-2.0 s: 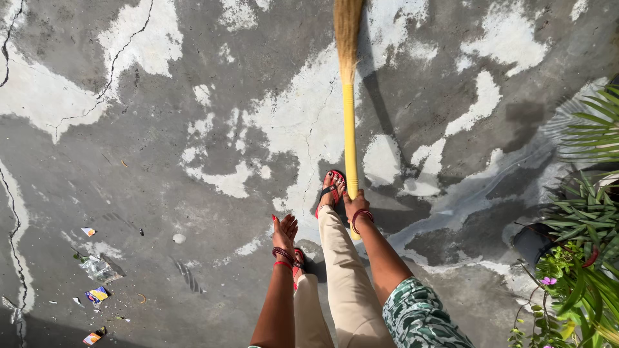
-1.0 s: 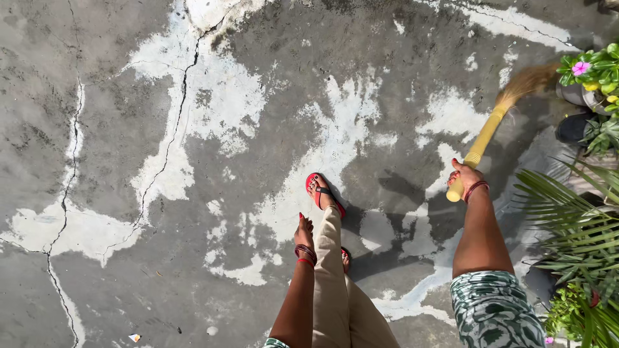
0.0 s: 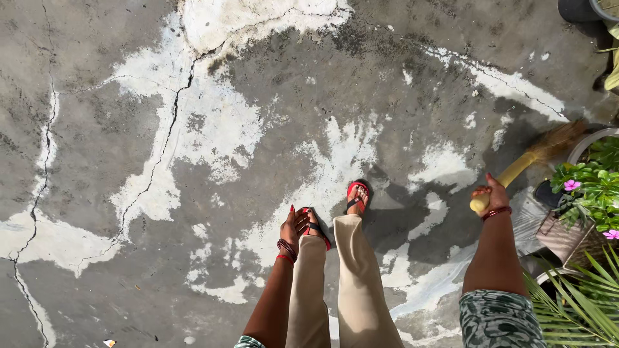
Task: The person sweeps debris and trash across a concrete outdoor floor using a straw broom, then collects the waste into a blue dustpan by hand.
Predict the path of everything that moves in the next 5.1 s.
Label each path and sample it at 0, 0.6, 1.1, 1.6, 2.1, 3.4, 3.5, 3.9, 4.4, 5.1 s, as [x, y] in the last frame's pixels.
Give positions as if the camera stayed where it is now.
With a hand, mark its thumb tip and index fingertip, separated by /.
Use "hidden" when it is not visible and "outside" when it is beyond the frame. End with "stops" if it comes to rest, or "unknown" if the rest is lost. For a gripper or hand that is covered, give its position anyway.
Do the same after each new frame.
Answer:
straw broom with yellow handle: [522, 163] [181, 149] [505, 23] [148, 117] outside outside outside outside outside outside
left hand: [290, 209]/[303, 210] [268, 169]/[278, 168] [343, 132]/[351, 141] [247, 160]/[262, 149] [189, 123]/[211, 113] [49, 159]/[67, 144] [42, 139]/[62, 125] outside outside outside
right hand: [475, 168]/[475, 174] [289, 180]/[281, 160] [452, 75]/[456, 86] [247, 139]/[250, 122] [242, 16]/[252, 9] outside outside outside outside outside

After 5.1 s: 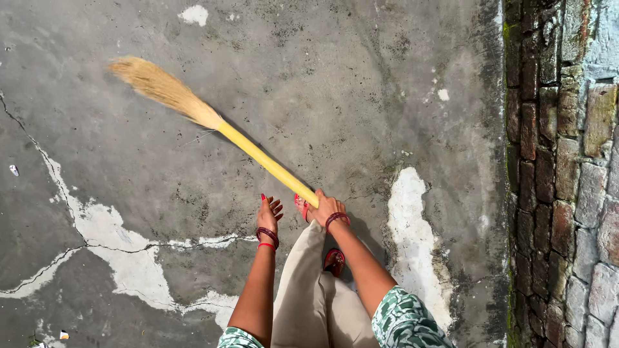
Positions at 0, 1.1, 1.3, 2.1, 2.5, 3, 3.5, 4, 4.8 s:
straw broom with yellow handle: [227, 130] outside outside outside outside outside outside outside outside
left hand: [263, 196]/[273, 195] [387, 84]/[382, 92] [408, 72]/[406, 82] outside outside outside outside outside/[445, 12] [281, 92]/[292, 91]
right hand: [310, 206]/[320, 194] [434, 99]/[441, 97] [478, 57]/[477, 69] outside outside outside outside outside [288, 49]/[298, 47]

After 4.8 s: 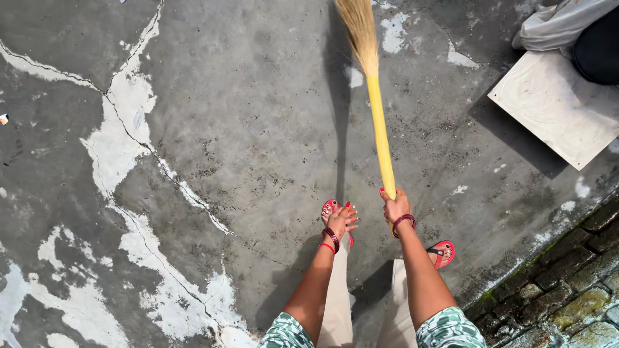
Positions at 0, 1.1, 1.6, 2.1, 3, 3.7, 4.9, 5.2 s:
straw broom with yellow handle: [373, 87] [496, 43] outside outside outside outside outside [273, 128]
left hand: [348, 201]/[354, 203] [361, 121]/[366, 127] [356, 76]/[359, 87] [384, 1]/[373, 19] outside outside outside [354, 41]/[351, 71]
right hand: [381, 191]/[387, 195] [444, 80]/[429, 93] [365, 47]/[376, 54] outside outside outside outside outside

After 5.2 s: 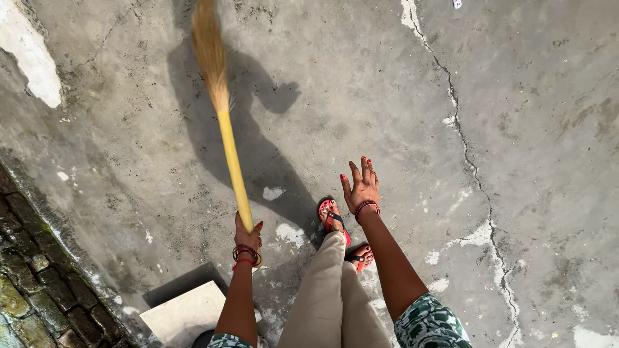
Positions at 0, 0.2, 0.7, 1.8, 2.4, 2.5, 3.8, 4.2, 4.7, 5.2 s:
straw broom with yellow handle: [224, 119] [221, 123] [449, 128] [455, 77] outside outside outside outside outside outside
small white paper scrap: [458, 4] [458, 4] [458, 4] [534, 40] hidden hidden hidden hidden hidden hidden
left hand: [263, 222]/[244, 209] [271, 199]/[258, 192] [345, 202]/[353, 180] [377, 145]/[380, 138] [271, 73]/[259, 74] [278, 68]/[267, 67] [307, 10]/[301, 7] outside outside outside
right hand: [343, 177]/[353, 161] [350, 169]/[359, 156] [398, 132]/[414, 116] [429, 63]/[440, 52] outside outside outside outside outside outside

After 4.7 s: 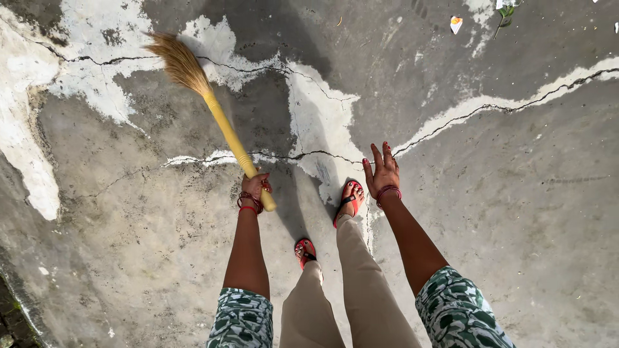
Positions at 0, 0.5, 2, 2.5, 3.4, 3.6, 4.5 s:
straw broom with yellow handle: [212, 102] [430, 193] outside [411, 31] outside outside outside
left hand: [270, 177]/[260, 170] [344, 243]/[347, 227] [319, 103]/[313, 78] [326, 101]/[330, 85] outside [361, 26]/[354, 11] outside
right hand: [366, 162]/[374, 145] [400, 186]/[414, 174] [437, 94]/[455, 87] [425, 52]/[442, 49] outside outside outside

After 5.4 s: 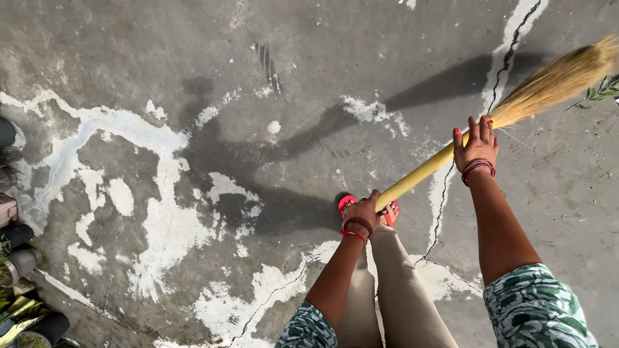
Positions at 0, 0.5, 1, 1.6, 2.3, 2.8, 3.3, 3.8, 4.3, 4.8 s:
straw broom with yellow handle: [479, 131] [234, 67] [501, 88] outside [458, 10] [605, 58] [273, 35] [492, 60] outside outside
blue and yellow wrapper: [399, 36] [399, 36] [399, 36] [399, 36] [399, 36] outside hidden hidden hidden hidden
left hand: [375, 214]/[375, 195] [290, 140]/[282, 143] [393, 166]/[395, 153] [291, 94]/[276, 87] [422, 123]/[408, 108] [428, 137]/[434, 116] [320, 150]/[305, 147] [439, 171]/[428, 157] [361, 119]/[345, 113] [324, 57]/[312, 54]
right hand: [451, 135]/[467, 121] [396, 112]/[407, 102] [430, 99]/[449, 91] [390, 34]/[407, 20] [474, 40]/[489, 25] [570, 51]/[589, 30] [481, 43]/[486, 29] [508, 74]/[522, 57] [464, 18]/outside outside

